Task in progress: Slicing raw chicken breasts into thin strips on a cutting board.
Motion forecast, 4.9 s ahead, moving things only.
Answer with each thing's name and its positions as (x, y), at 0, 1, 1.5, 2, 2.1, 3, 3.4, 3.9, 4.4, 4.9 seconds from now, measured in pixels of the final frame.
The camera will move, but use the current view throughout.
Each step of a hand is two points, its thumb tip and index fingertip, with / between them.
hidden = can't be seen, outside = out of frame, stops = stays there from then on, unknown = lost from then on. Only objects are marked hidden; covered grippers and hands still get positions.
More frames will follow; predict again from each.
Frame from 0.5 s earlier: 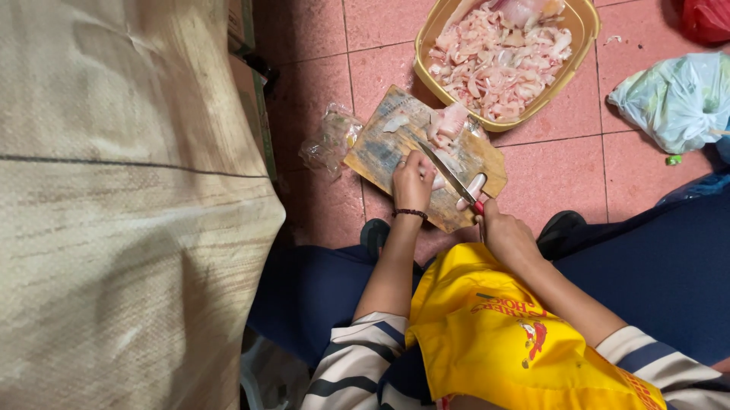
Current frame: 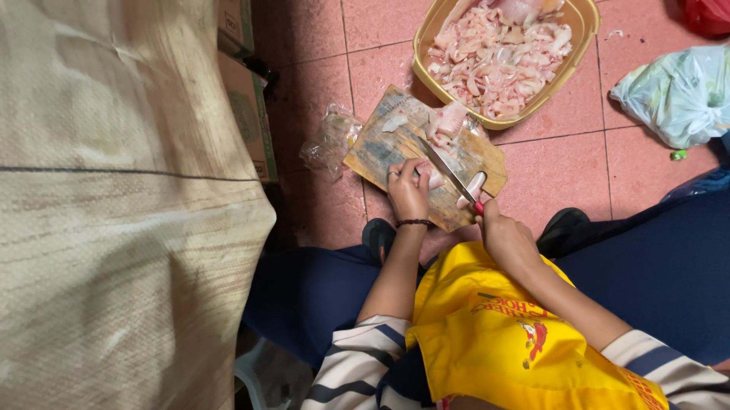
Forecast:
red-handled kitchen knife: (453, 178) (445, 175) (462, 183) (460, 177) (449, 178) (452, 191) (452, 194) (448, 189) (443, 185) (448, 192)
right hand: (481, 221)/(490, 220) (462, 226)/(472, 215) (493, 226)/(496, 216) (490, 212)/(492, 207) (488, 213)/(488, 209) (477, 229)/(484, 218) (476, 234)/(481, 231) (481, 229)/(482, 220) (467, 229)/(477, 213) (469, 201)/(470, 223)

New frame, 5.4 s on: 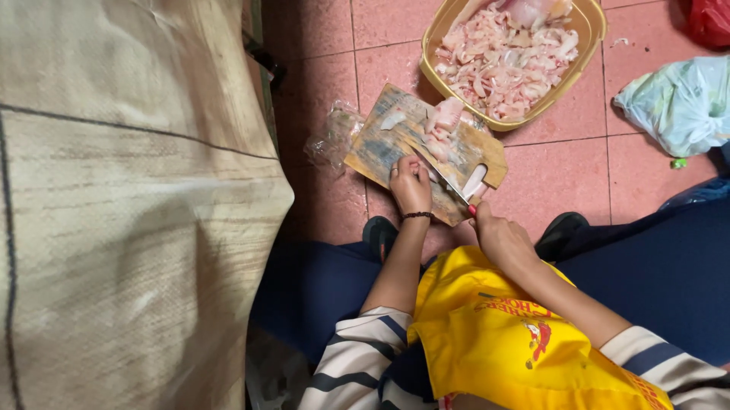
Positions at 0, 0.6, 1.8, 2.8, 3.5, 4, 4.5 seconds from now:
red-handled kitchen knife: (449, 187) (443, 178) (428, 161) (444, 183) (465, 186) (607, 133) (618, 130)
small raw chicken piece: (427, 171) (427, 172) (420, 167) (377, 152) (411, 156) stops
left hand: (425, 170)/(420, 161) (425, 171)/(419, 165) (429, 171)/(421, 165) (380, 152)/(379, 148) (437, 156)/(419, 148) (463, 186)/(465, 176) (494, 170)/(490, 172)
right hand: (477, 225)/(482, 218) (470, 213)/(472, 207) (450, 198)/(460, 196) (470, 223)/(478, 215) (503, 214)/(500, 193) (659, 181)/(659, 160) (667, 177)/(662, 156)

